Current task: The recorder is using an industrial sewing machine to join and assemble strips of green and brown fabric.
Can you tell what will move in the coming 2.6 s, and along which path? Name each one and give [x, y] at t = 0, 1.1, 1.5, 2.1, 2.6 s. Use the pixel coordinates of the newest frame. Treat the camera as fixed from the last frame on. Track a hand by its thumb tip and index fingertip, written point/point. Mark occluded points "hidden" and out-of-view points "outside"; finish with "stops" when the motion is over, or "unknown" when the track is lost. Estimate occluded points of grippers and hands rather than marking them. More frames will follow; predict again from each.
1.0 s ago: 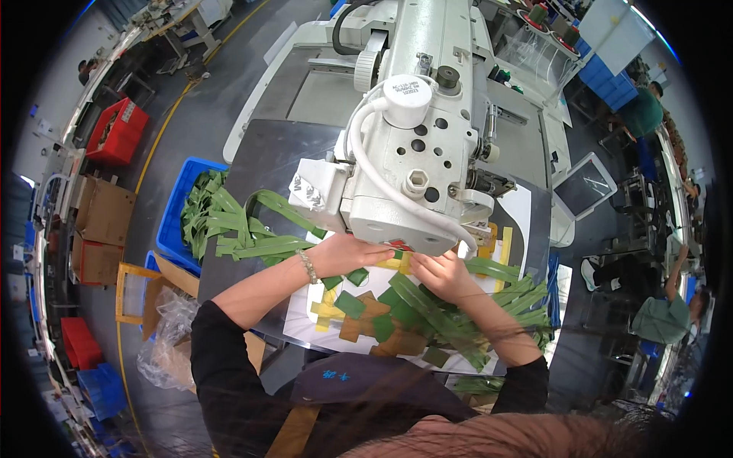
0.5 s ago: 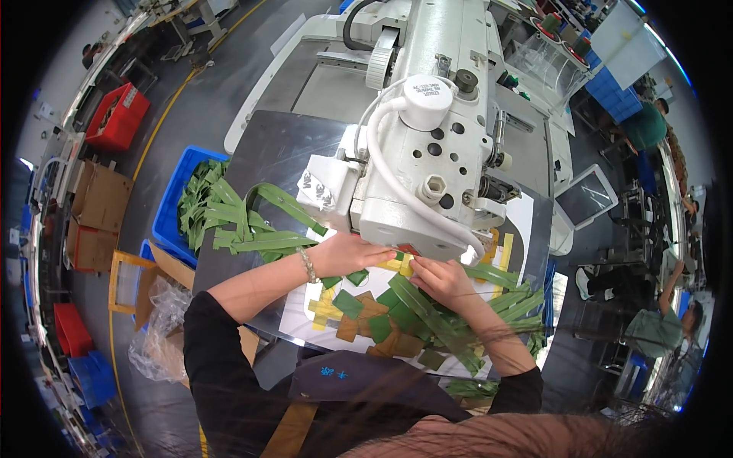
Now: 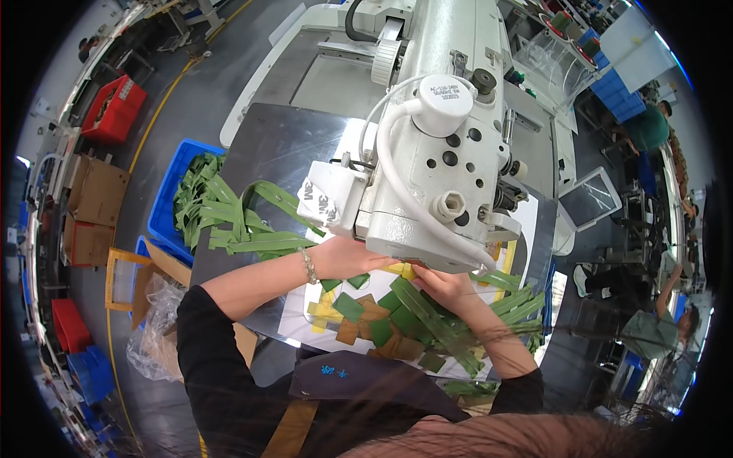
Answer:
green fabric strap: [488, 277] [471, 272] stops
right hand: [416, 281]/[416, 267] [402, 272]/[406, 261] stops

